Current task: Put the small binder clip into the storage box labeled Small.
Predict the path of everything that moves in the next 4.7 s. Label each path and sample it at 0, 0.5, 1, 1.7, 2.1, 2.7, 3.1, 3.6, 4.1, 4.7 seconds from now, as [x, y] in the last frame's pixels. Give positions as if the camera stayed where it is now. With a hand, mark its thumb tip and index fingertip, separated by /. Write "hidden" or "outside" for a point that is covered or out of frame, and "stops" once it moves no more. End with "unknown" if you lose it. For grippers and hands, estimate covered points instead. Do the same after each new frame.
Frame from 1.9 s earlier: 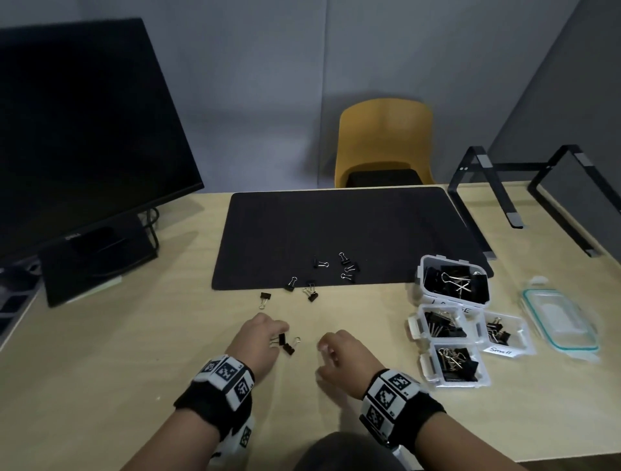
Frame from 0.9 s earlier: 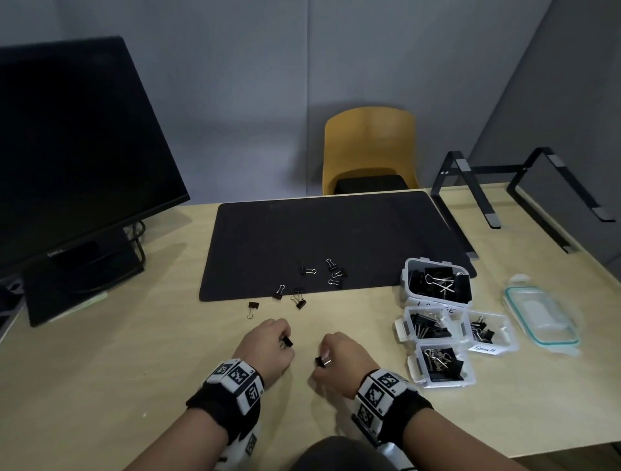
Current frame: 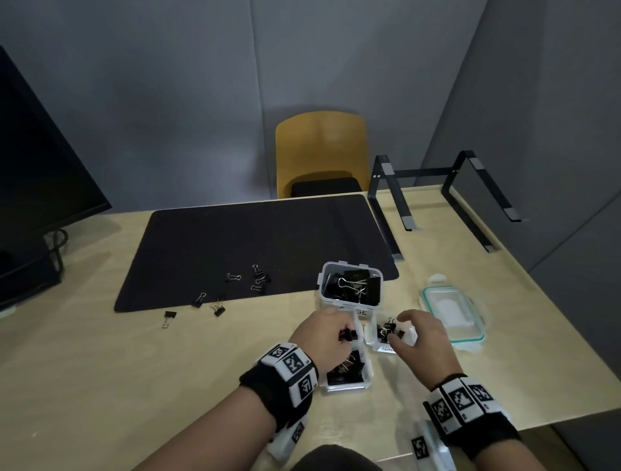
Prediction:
small black binder clip: [217, 301] [217, 301] [219, 300] [222, 299] [279, 315] [385, 331] hidden hidden hidden hidden
small black binder clip: [218, 311] [218, 311] [218, 311] [218, 311] [218, 311] [218, 311] [218, 311] [241, 310] [332, 322] hidden
left hand: [345, 335]/[356, 322] [386, 328]/[387, 310] [257, 314]/[254, 307] [222, 312]/[219, 313] [277, 317]/[275, 316] [387, 329]/[386, 324] [290, 307]/[291, 302] [236, 317]/[237, 311] [340, 319]/[343, 316] [396, 324]/[391, 309]
right hand: [392, 337]/[396, 322] [391, 358]/[408, 314] [391, 357]/[398, 328] [396, 358]/[403, 324] [397, 358]/[403, 325] stops

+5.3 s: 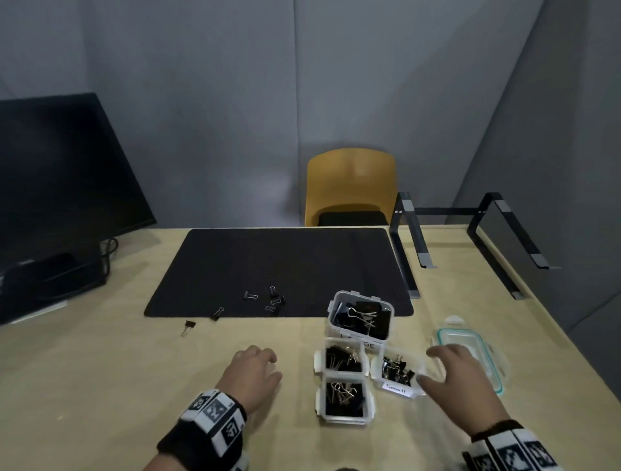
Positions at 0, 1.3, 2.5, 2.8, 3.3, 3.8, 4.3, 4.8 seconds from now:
small black binder clip: [278, 301] [278, 301] [285, 303] [351, 320] [404, 361] hidden hidden hidden
left hand: [281, 366]/[280, 352] [224, 401]/[237, 343] [240, 386]/[246, 340] [243, 390]/[250, 344] [245, 391]/[249, 336] [245, 391]/[247, 335] [244, 390]/[241, 333] [223, 412]/[234, 381]
right hand: [417, 379]/[422, 351] [278, 318]/[279, 310] [284, 304]/[286, 300] [348, 327]/[349, 324] [405, 362]/[407, 357] [388, 337]/[388, 333] [283, 305]/[285, 294] [278, 298]/[273, 291]

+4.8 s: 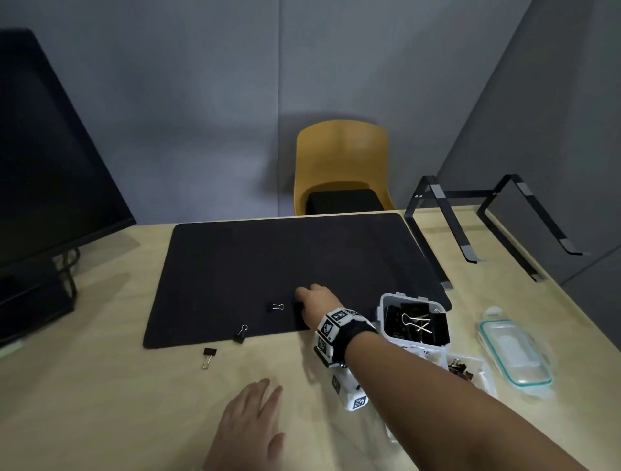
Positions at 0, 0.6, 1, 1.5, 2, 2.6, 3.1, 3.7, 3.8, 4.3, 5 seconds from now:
small black binder clip: [241, 334] [241, 334] [241, 334] hidden hidden [439, 385] hidden hidden hidden hidden hidden
small black binder clip: [276, 307] [276, 307] [276, 307] [276, 307] [276, 307] [276, 307] [276, 307] [282, 305] [285, 304] [331, 319] hidden
left hand: [283, 460]/[279, 413] [284, 452]/[275, 411] [285, 396]/[287, 374] [255, 341]/[244, 317] [268, 345]/[264, 331] [445, 386]/[452, 366] [463, 370]/[465, 355] [285, 318]/[279, 295] [281, 316]/[280, 296] [332, 327]/[332, 316] [464, 374]/[462, 357]
right hand: [309, 306]/[300, 297] [318, 344]/[326, 331] [387, 346]/[398, 346] [457, 374]/[460, 369] [472, 384]/[477, 342] [470, 409]/[472, 371] [474, 410]/[473, 372] [469, 411]/[475, 374] [470, 410]/[476, 374] [471, 411]/[473, 372] [468, 408]/[471, 370]

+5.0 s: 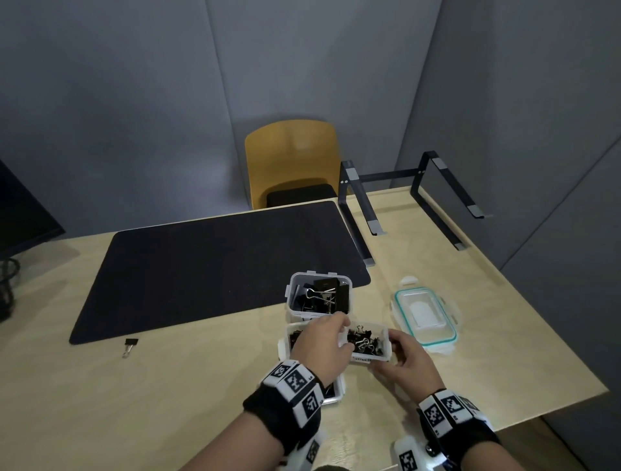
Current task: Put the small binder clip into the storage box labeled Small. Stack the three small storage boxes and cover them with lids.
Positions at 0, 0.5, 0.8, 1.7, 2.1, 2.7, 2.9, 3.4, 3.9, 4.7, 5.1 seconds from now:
small black binder clip: [130, 345] [129, 341] [138, 341] [260, 333] hidden hidden hidden hidden hidden hidden hidden
clear storage box labeled Small: [367, 343] [363, 343] [366, 343] [366, 342] [372, 343] [365, 343] [365, 342] [366, 343] [354, 356] [358, 349] [358, 349]
clear storage box labeled Medium: [332, 390] [332, 390] [332, 390] [332, 390] [332, 390] [332, 390] [332, 390] [317, 380] [319, 381] [313, 387] [312, 390]
left hand: [351, 336]/[352, 321] [173, 343]/[167, 332] [141, 346]/[123, 338] [265, 335]/[259, 331] [358, 345]/[355, 335] [321, 336]/[327, 326] [292, 354]/[299, 344] [296, 390]/[304, 363] [295, 402]/[308, 377] [292, 407]/[307, 368] [294, 410]/[308, 381]
right hand: [371, 370]/[378, 336] [372, 370]/[378, 338] [372, 371]/[379, 340] [367, 368]/[378, 337] [369, 367]/[376, 336] [369, 363]/[376, 332] [370, 363]/[375, 333] [380, 369]/[396, 344] [366, 364]/[376, 359] [335, 375]/[342, 378] [319, 358]/[313, 343]

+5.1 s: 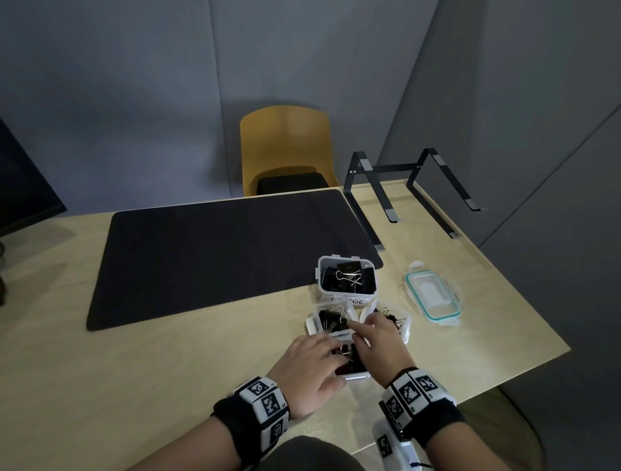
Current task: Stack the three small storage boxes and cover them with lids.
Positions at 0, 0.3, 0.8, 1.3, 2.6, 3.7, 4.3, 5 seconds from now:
clear storage box labeled Medium: [351, 361] [347, 361] [347, 359] [353, 370] [342, 312] [339, 330] [348, 312] [344, 320]
clear storage box labeled Medium: [332, 320] [332, 320] [336, 318] [338, 319] [334, 330] [318, 357] [344, 337] [348, 344]
left hand: [345, 378]/[347, 353] [337, 344]/[333, 313] [327, 322]/[335, 298] [327, 338]/[318, 297] [326, 340]/[324, 311] [296, 373]/[303, 330] [325, 352]/[325, 305] [332, 349]/[332, 324]
right hand: [355, 333]/[346, 320] [353, 328]/[345, 318] [343, 357]/[343, 326] [357, 389]/[348, 339] [344, 331]/[338, 290] [340, 330]/[340, 299] [347, 334]/[345, 297] [342, 340]/[339, 303]

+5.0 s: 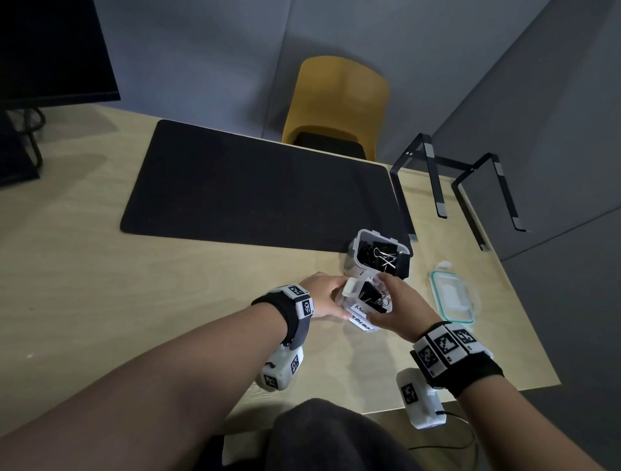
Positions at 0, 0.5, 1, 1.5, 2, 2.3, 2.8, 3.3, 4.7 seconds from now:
left hand: [354, 319]/[357, 296] [353, 315]/[351, 294] [337, 289]/[356, 281] [338, 284]/[356, 277] [359, 283]/[364, 257] [378, 306]/[387, 270] [377, 311]/[387, 277] stops
right hand: [368, 314]/[372, 279] [360, 315]/[373, 280] [348, 302]/[377, 269] [344, 306]/[378, 270] [370, 312]/[394, 265] [384, 314]/[393, 297] [385, 310]/[374, 304] [379, 310]/[380, 319] [382, 312]/[400, 300]

